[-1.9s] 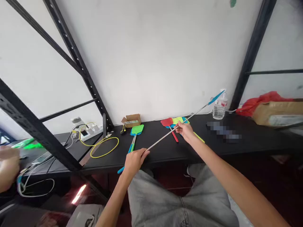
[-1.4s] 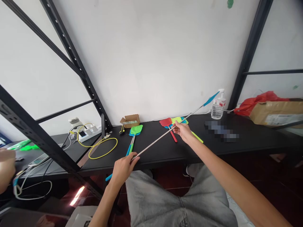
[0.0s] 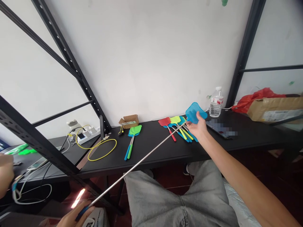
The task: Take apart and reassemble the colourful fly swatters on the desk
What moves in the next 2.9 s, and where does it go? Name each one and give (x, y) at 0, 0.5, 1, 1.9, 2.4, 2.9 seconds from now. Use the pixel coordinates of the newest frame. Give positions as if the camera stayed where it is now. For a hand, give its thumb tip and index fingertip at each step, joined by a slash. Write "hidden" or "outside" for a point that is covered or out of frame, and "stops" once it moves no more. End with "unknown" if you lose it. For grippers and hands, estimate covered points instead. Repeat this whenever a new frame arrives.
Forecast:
blue telescopic fly swatter: (150, 154) (152, 154) (154, 155) (163, 144) (167, 144) (172, 143)
right hand: (197, 111)/(195, 114) (198, 113)/(199, 114) (196, 114)/(197, 115) (181, 123)/(180, 125) (184, 126)/(183, 127) (182, 131)/(181, 133)

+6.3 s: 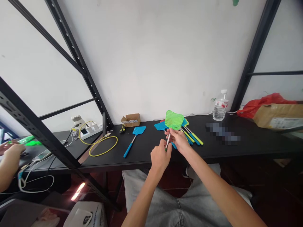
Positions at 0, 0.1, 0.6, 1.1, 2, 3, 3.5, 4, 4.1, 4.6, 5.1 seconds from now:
green telescopic fly swatter: (169, 134) (170, 135) (172, 141) (173, 143) (175, 137) (182, 127) (185, 127) (167, 135) (162, 136) (152, 141) (152, 146)
left hand: (169, 145)/(167, 147) (170, 144)/(169, 148) (170, 148)/(172, 158) (166, 163)/(161, 173) (144, 161)/(143, 169) (153, 152)/(154, 156) (143, 152)/(144, 155) (121, 150)/(121, 150) (113, 154)/(113, 154) (98, 165)/(96, 164) (95, 176)/(91, 175)
right hand: (169, 128)/(167, 131) (170, 127)/(169, 131) (175, 124)/(175, 125) (186, 117)/(185, 118) (204, 113)/(201, 114) (173, 129)/(172, 135) (183, 123)/(182, 127) (195, 123)/(193, 123) (197, 123)/(195, 122) (197, 122)/(194, 123) (200, 122)/(198, 121)

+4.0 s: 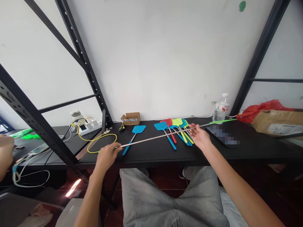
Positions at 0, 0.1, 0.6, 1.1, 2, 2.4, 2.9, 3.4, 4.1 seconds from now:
green telescopic fly swatter: (168, 135) (163, 135) (151, 141) (149, 146) (158, 146) (170, 140) (181, 134) (179, 132) (169, 133)
left hand: (120, 148)/(120, 148) (112, 151)/(111, 151) (96, 162)/(94, 161) (93, 173)/(88, 172) (111, 167)/(106, 174) (130, 154)/(129, 159) (159, 141)/(158, 145) stops
right hand: (196, 125)/(194, 125) (198, 124)/(196, 123) (198, 123)/(195, 124) (201, 123)/(199, 122) (211, 123)/(208, 122) (212, 124)/(208, 122) (205, 124)/(200, 123) (197, 121)/(192, 121) (175, 127)/(170, 128)

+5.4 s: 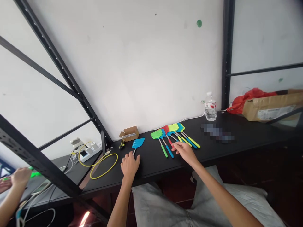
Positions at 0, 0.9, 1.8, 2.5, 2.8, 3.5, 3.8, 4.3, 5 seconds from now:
blue telescopic fly swatter: (134, 151) (173, 143) (177, 144) (181, 141) (183, 140) (181, 143) (179, 144) (175, 145) (170, 149)
left hand: (139, 155)/(134, 153) (166, 152)/(167, 150) (161, 154)/(161, 156) (163, 155)/(164, 154) (173, 151)/(173, 152) (167, 154)/(165, 157) (164, 157)/(163, 158) (157, 160)/(156, 160) (146, 166)/(146, 165)
right hand: (174, 144)/(172, 146) (175, 142)/(172, 141) (178, 140)/(177, 141) (176, 142)/(173, 143) (174, 144)/(173, 148) (176, 141)/(173, 147) (177, 141)/(174, 146) (178, 139)/(175, 145) (181, 138)/(178, 143)

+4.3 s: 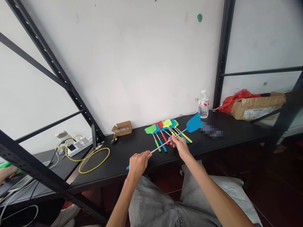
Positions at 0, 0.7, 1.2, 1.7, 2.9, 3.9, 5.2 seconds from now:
blue telescopic fly swatter: (169, 141) (163, 144) (180, 135) (185, 131) (180, 135) (170, 139) (141, 160)
left hand: (150, 155)/(149, 155) (139, 160)/(139, 159) (155, 150)/(155, 150) (162, 148)/(162, 146) (149, 154)/(150, 150) (125, 165)/(127, 162) unknown
right hand: (172, 135)/(168, 140) (174, 133)/(171, 138) (167, 139)/(164, 143) (168, 138)/(166, 142) (171, 135)/(169, 140) (172, 134)/(169, 139) (180, 130)/(174, 134)

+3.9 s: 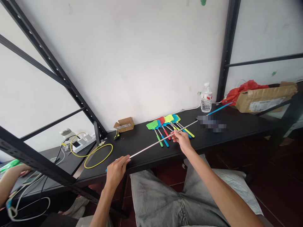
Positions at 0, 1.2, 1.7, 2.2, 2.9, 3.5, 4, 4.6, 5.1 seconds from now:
blue telescopic fly swatter: (171, 134) (143, 155) (145, 160) (144, 161) (150, 157) (160, 151) (168, 146) (177, 140) (183, 135)
right hand: (174, 129)/(171, 134) (182, 125)/(176, 129) (189, 124)/(178, 128) (184, 126)/(176, 130) (187, 126)/(178, 129) (186, 126)/(177, 131) stops

